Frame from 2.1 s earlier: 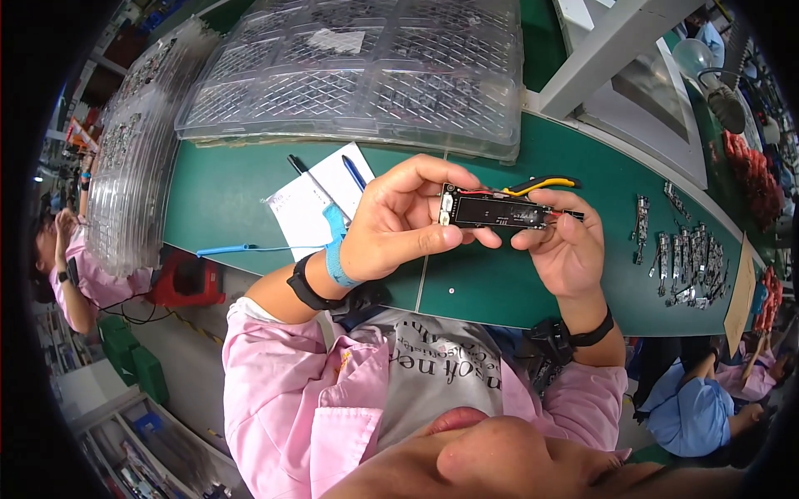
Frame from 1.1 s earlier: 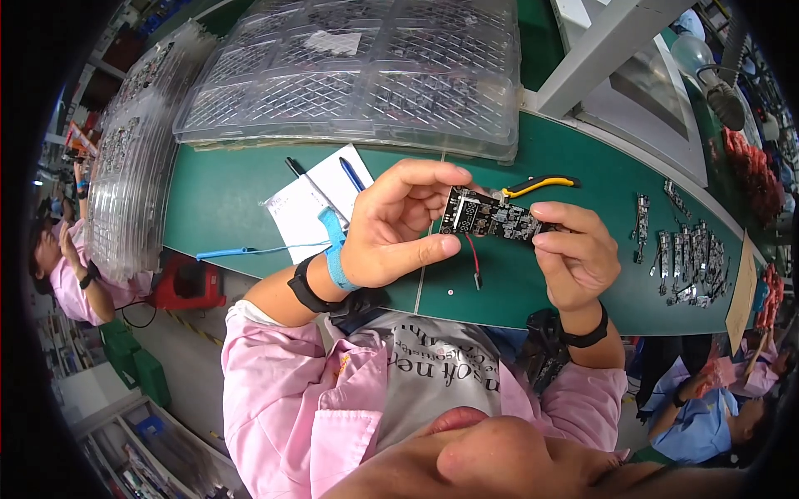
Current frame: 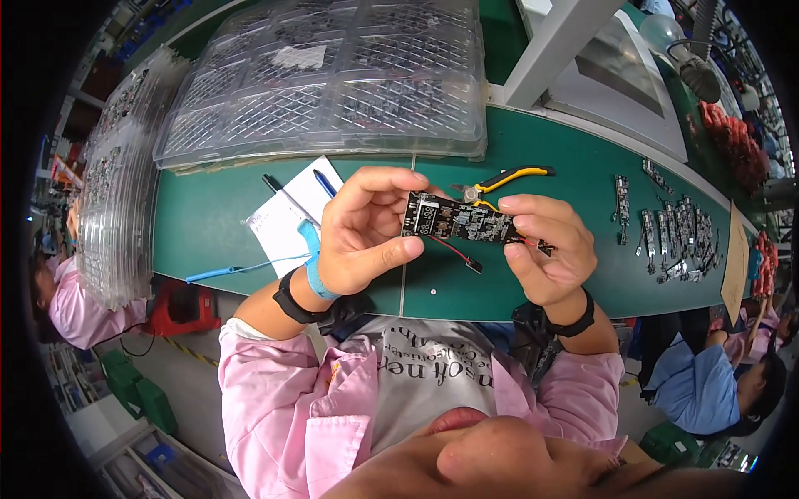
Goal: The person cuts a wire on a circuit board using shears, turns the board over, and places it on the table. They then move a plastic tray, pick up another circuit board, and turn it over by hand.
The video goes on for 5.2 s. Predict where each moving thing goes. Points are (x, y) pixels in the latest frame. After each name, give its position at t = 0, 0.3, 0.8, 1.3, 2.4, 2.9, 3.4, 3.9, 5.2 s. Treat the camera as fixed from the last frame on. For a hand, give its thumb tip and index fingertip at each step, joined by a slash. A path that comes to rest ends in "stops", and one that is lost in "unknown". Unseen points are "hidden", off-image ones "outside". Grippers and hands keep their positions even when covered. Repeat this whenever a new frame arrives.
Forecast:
black circuit board with wires: (459, 221) (459, 223) (463, 208) (465, 208) (455, 212) (460, 217) (460, 218) (668, 192) (709, 276)
clear plastic tray: (330, 80) (330, 80) (330, 80) (330, 80) (330, 80) (330, 80) (330, 80) (330, 80) (299, 36)
left hand: (422, 250)/(415, 174) (415, 251)/(416, 177) (426, 231)/(428, 171) (432, 232)/(434, 169) (414, 230)/(413, 159) (420, 245)/(420, 170) (417, 246)/(419, 170) (398, 182)/(397, 121) (281, 94)/(270, 72)
right hand: (509, 242)/(520, 220) (508, 241)/(519, 216) (490, 226)/(468, 210) (488, 227)/(465, 212) (493, 239)/(519, 214) (499, 238)/(521, 212) (487, 238)/(507, 208) (665, 219)/(674, 211) (704, 278)/(714, 272)

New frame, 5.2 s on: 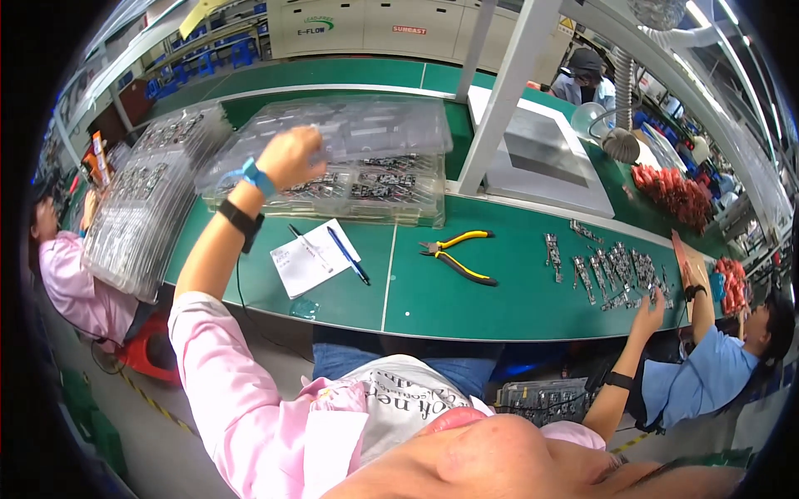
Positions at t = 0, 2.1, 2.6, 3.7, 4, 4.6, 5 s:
clear plastic tray: (335, 132) (626, 293) (725, 285) (227, 232) (295, 247) (644, 252) (780, 274)
left hand: (320, 165)/(317, 149) (579, 240)/(583, 234) (699, 339)/(733, 343) (144, 355)/(140, 370) (157, 359)/(132, 361) (244, 244)/(261, 203) (332, 237)/(341, 209)
right hand: (648, 296)/(657, 289) (692, 376)/(677, 337) (721, 445)/(746, 395) (488, 296)/(458, 199) (467, 317)/(446, 245) (637, 443)/(674, 414) unknown

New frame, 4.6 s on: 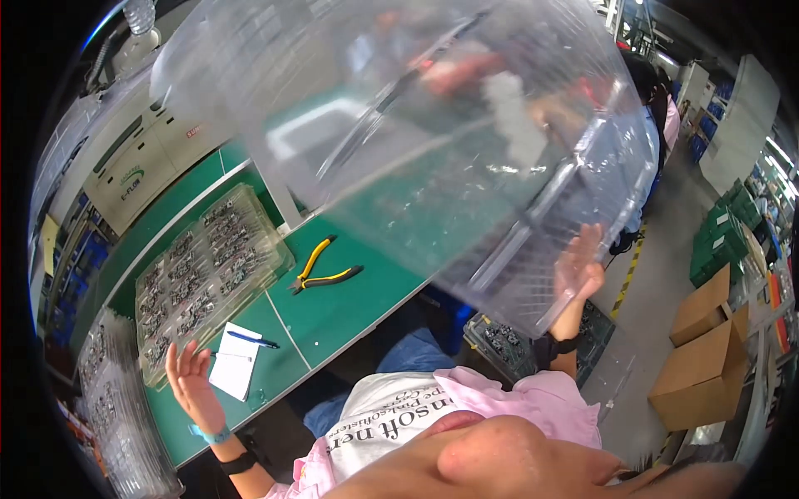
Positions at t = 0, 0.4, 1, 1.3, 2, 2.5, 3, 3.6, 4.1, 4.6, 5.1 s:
clear plastic tray: (443, 143) (588, 44) (636, 185) (714, 300) (680, 95) outside (135, 323) hidden (73, 379) (96, 381) (89, 273)
left hand: (176, 376)/(170, 344) (222, 330)/(215, 308) (231, 287)/(227, 266) (269, 275)/(268, 251) (256, 313)/(246, 290) (233, 342)/(215, 319) (162, 485)/(146, 433) outside (96, 398)/(94, 399) (107, 408)/(96, 408) (197, 329)/(192, 320)
right hand: (590, 274)/(598, 224) (651, 83)/(638, 68) (692, 190)/(684, 170) (755, 352)/(761, 301) (734, 205)/(731, 175) (502, 163)/(519, 127) (389, 201)/(373, 173) (302, 200)/(288, 215) (357, 201)/(347, 209) (324, 217)/(322, 223) (243, 223)/(238, 227)

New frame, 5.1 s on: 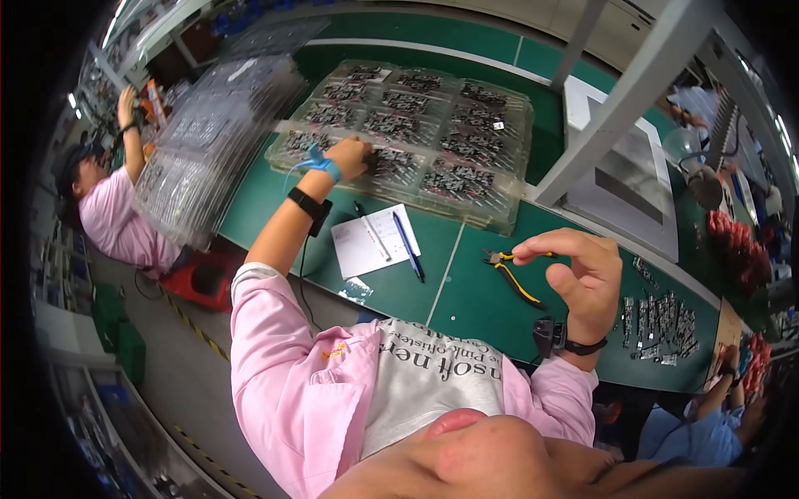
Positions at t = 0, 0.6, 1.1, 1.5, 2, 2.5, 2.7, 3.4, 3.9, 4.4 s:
black circuit board with wires: (375, 160) (517, 187) (519, 190) (521, 192) (526, 196) (529, 195) (535, 185) (525, 182) (525, 184) (520, 219)
left hand: (363, 164)/(366, 152) (495, 200)/(513, 172) (488, 193)/(488, 153) (482, 200)/(488, 146) (482, 210)/(491, 155) (478, 209)/(498, 149) (494, 194)/(507, 129) (490, 193)/(499, 143) (489, 198)/(497, 145) (494, 219)/(513, 174)
right hand: (556, 270)/(539, 241) (557, 200)/(542, 182) (584, 222)/(559, 195) (582, 221)/(561, 187) (592, 220)/(568, 189) (594, 221)/(574, 191) (577, 216)/(578, 198) (559, 215)/(564, 207) (561, 216)/(570, 201) (581, 218)/(569, 193)

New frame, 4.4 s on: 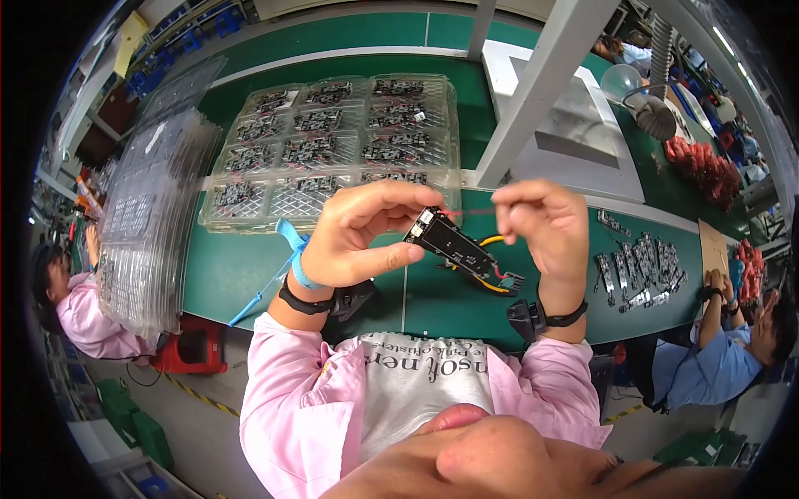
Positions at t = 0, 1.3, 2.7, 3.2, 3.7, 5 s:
black circuit board with wires: (452, 245) (453, 264) (601, 221) hidden hidden hidden
black circuit board with wires: hidden hidden (415, 196) (422, 204) (425, 223) (442, 199)
left hand: (421, 256)/(430, 196) (428, 251)/(447, 203) (398, 201)/(410, 193) (419, 189)/(419, 187) (440, 218)/(433, 220) (386, 224)/(401, 168)
right hand: (524, 221)/(504, 192) (531, 184)/(515, 193) (595, 235)/(597, 237) (459, 181)/(458, 156) (482, 180)/(467, 176) (528, 206)/(510, 174)

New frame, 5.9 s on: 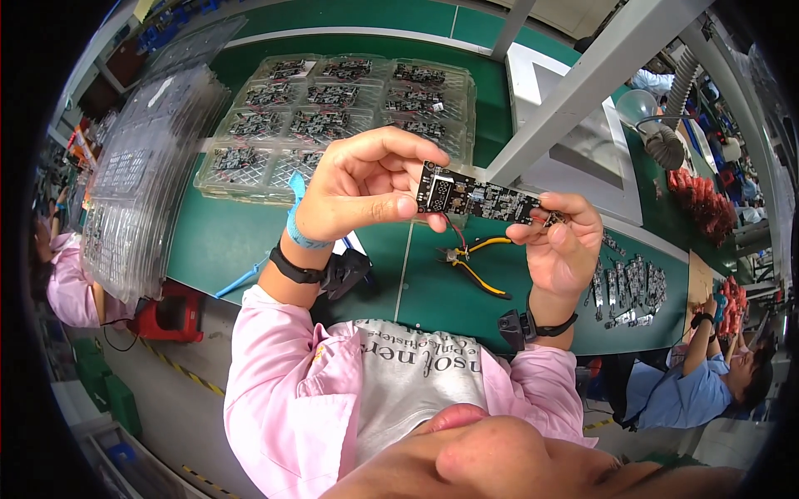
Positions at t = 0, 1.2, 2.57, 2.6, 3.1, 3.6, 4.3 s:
black circuit board with wires: (474, 198) (479, 202) (467, 205) (467, 205) (468, 228) (473, 247) (471, 246)
left hand: (415, 208)/(437, 155) (427, 225)/(443, 153) (428, 230)/(442, 159) (427, 230)/(442, 159) (434, 231)/(454, 168) (442, 239)/(468, 194) (442, 242)/(467, 198)
right hand: (559, 231)/(545, 193) (541, 222)/(542, 205) (514, 233)/(527, 231) (514, 234)/(527, 232) (535, 217)/(535, 187) (531, 217)/(522, 204) (539, 206)/(527, 209)

